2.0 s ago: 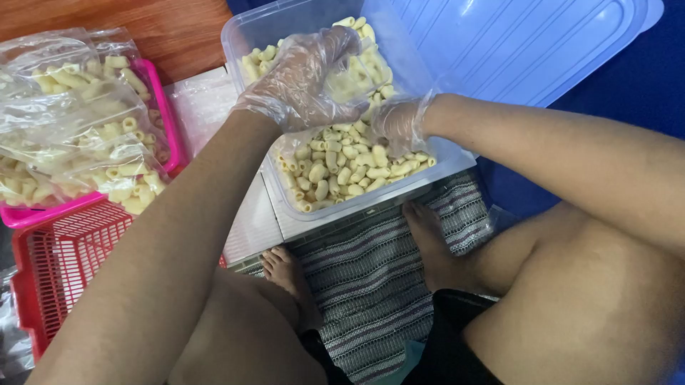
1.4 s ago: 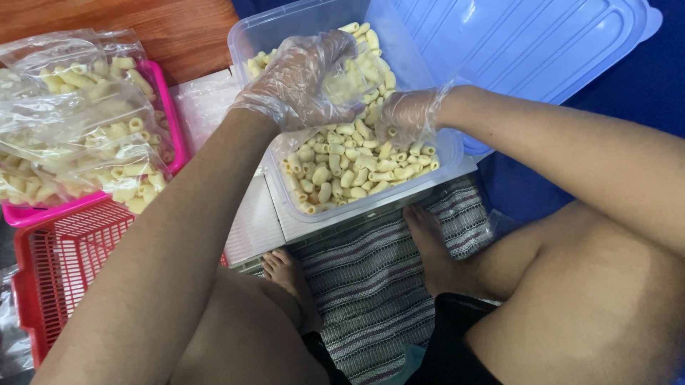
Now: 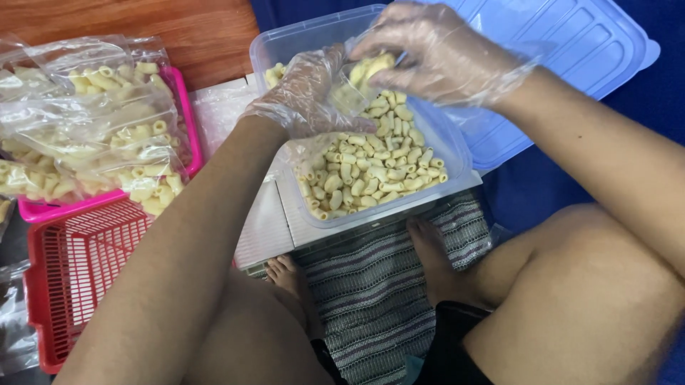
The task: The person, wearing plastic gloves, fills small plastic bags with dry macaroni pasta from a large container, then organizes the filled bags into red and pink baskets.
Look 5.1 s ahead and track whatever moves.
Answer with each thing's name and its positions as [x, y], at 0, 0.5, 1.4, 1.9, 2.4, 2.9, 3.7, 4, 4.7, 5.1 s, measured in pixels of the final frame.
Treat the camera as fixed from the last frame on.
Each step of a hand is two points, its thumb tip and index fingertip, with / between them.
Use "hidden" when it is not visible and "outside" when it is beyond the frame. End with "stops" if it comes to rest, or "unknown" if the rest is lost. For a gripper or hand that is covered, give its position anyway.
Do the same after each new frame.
small clear zip bag of macaroni: [350, 96] [343, 95] [353, 95] [355, 95] [351, 97] [344, 107] [356, 93] [357, 94] [381, 114] [370, 105]
pinch of macaroni pieces: hidden hidden hidden hidden [390, 133] [373, 63] hidden hidden hidden hidden
left hand: [379, 130]/[364, 47] [360, 77]/[362, 43] [357, 123]/[368, 72] [360, 127]/[369, 72] [361, 126]/[366, 69] [374, 134]/[359, 61] [379, 127]/[366, 62] [375, 134]/[370, 68] [387, 159]/[392, 95] [382, 151]/[375, 82]
right hand: [375, 78]/[352, 56] [394, 12]/[358, 46] [338, 153]/[348, 157] [385, 189]/[370, 172] [385, 117]/[376, 131] [362, 73]/[356, 41] [382, 143]/[359, 125] [368, 152]/[362, 142] [370, 150]/[366, 152] [384, 123]/[371, 127]

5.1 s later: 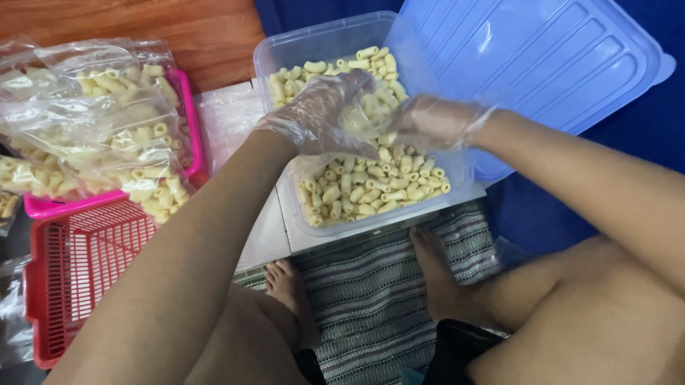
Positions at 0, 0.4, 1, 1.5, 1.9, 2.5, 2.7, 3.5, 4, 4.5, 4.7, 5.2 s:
small clear zip bag of macaroni: [366, 113] [345, 112] [335, 103] [354, 100] [353, 100] [356, 112] [347, 113] [357, 112] [351, 106] [352, 102] stops
pinch of macaroni pieces: [390, 137] [388, 47] hidden hidden hidden hidden hidden hidden hidden hidden hidden hidden
pinch of macaroni pieces: hidden hidden hidden hidden hidden [407, 100] [391, 81] [364, 93] hidden hidden hidden hidden
left hand: [377, 160]/[372, 89] [369, 145]/[363, 72] [373, 118]/[360, 57] [373, 136]/[365, 70] [373, 138]/[367, 73] [368, 152]/[360, 81] [364, 154]/[358, 87] [378, 143]/[357, 80] [367, 139]/[356, 86] [359, 132]/[368, 78] [361, 133]/[366, 75] [359, 135]/[365, 71]
right hand: [382, 131]/[370, 134] [382, 56]/[381, 42] [394, 45]/[374, 25] [369, 202]/[348, 189] [378, 154]/[370, 165] [404, 118]/[395, 109] [391, 96]/[383, 73] [368, 106]/[354, 76] [381, 100]/[380, 93] [408, 65]/[413, 48] [380, 138]/[373, 134] [336, 197]/[313, 190]

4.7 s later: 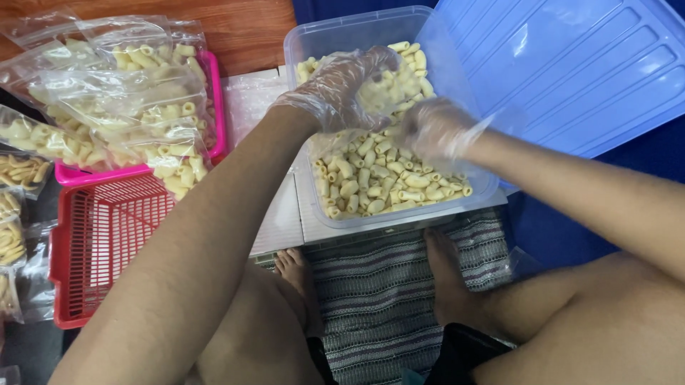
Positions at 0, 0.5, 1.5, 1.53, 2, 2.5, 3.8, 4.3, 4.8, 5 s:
small clear zip bag of macaroni: [383, 91] [383, 94] [385, 101] [386, 100] [385, 104] [384, 104] [357, 102] [360, 81] [372, 76] [376, 76]
pinch of macaroni pieces: hidden hidden hidden hidden [412, 160] [429, 103] hidden hidden hidden hidden
left hand: [386, 127]/[398, 69] [384, 130]/[396, 65] [387, 137]/[400, 80] [387, 136]/[400, 81] [387, 136]/[400, 82] [385, 134]/[393, 81] [393, 100]/[381, 40] [394, 67]/[381, 26] [393, 91]/[395, 26] [390, 84]/[393, 48]
right hand: [405, 135]/[397, 130] [354, 191]/[331, 182] [378, 169]/[393, 181] [384, 162]/[387, 180] [415, 173]/[400, 171] [432, 110]/[413, 96] [395, 37]/[400, 1] [358, 148]/[365, 84] [380, 157]/[391, 124] [403, 163]/[380, 151]

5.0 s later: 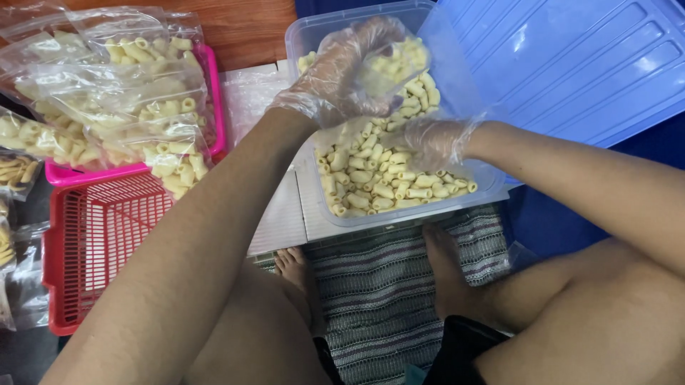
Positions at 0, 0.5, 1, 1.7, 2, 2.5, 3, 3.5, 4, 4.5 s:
small clear zip bag of macaroni: [387, 73] [384, 96] [376, 99] [380, 97] [391, 84] [381, 110] [380, 128] [389, 109] [388, 117] [382, 96]
pinch of macaroni pieces: hidden hidden [418, 88] [401, 63] hidden hidden hidden hidden hidden hidden
left hand: [402, 80]/[405, 44] [380, 135]/[398, 70] [382, 136]/[389, 60] [383, 131]/[392, 55] [418, 108]/[393, 35] [383, 107]/[381, 60] [390, 121]/[400, 88] [396, 71]/[393, 57] [396, 65]/[388, 49] [399, 92]/[391, 78]
right hand: [407, 160]/[384, 148] [401, 161]/[387, 152] [421, 93]/[415, 85] [399, 74]/[379, 44] [391, 113]/[391, 77] [404, 99]/[407, 95] [410, 115]/[393, 85] [395, 78]/[395, 79] [388, 80]/[384, 58] [401, 65]/[384, 68]

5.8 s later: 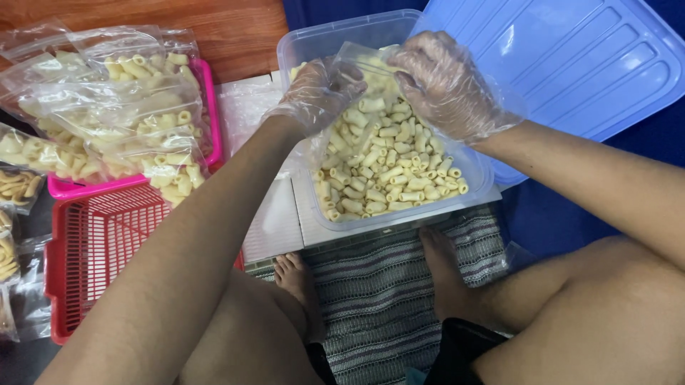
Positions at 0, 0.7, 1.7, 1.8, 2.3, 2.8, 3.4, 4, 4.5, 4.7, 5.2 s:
small clear zip bag of macaroni: [359, 105] [360, 107] [356, 112] [355, 113] [362, 117] [379, 91] [384, 87] [381, 94] [381, 99] [381, 99] [382, 92]
left hand: [364, 89]/[362, 86] [368, 97]/[371, 89] [364, 107]/[367, 99] [365, 110]/[366, 101] [371, 106]/[374, 95] [410, 137]/[374, 64] [408, 106]/[398, 39] [389, 118]/[402, 55] [397, 132]/[402, 52] [390, 132]/[402, 61] [383, 122]/[390, 64]
right hand: [402, 68]/[391, 51] [388, 90]/[388, 49] [382, 82]/[380, 57] [383, 85]/[379, 60] [377, 97]/[382, 67] [393, 99]/[367, 15] [396, 86]/[392, 6] [390, 99]/[389, 12] [390, 106]/[387, 22] [395, 102]/[385, 23] [433, 34]/[424, 42]

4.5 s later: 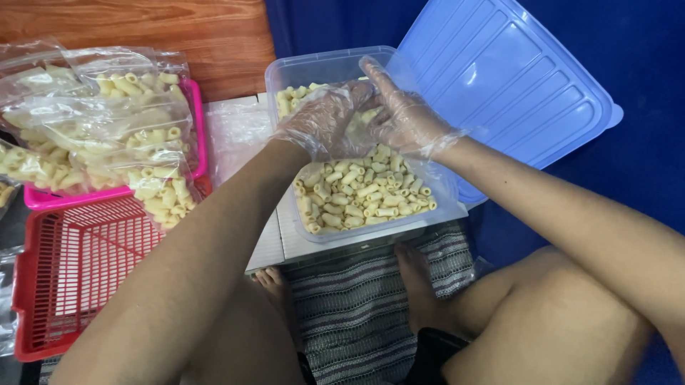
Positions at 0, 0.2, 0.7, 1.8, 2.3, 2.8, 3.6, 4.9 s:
small clear zip bag of macaroni: [358, 126] [358, 126] [358, 120] [359, 122] [359, 107] [336, 131] [316, 109] [345, 112]
pinch of macaroni pieces: hidden hidden hidden hidden hidden hidden [383, 166] [343, 100]
left hand: [371, 156]/[376, 87] [366, 155]/[376, 95] [360, 146]/[365, 96] [363, 146]/[366, 97] [370, 132]/[369, 90] [361, 118]/[355, 85] [329, 116]/[340, 83] [351, 79]/[341, 70]
right hand: [365, 133]/[363, 62] [370, 129]/[362, 62] [402, 74]/[394, 80] [389, 196]/[394, 185] [404, 145]/[400, 136] [374, 175]/[380, 160] [384, 178]/[374, 171] [339, 116]/[333, 94]

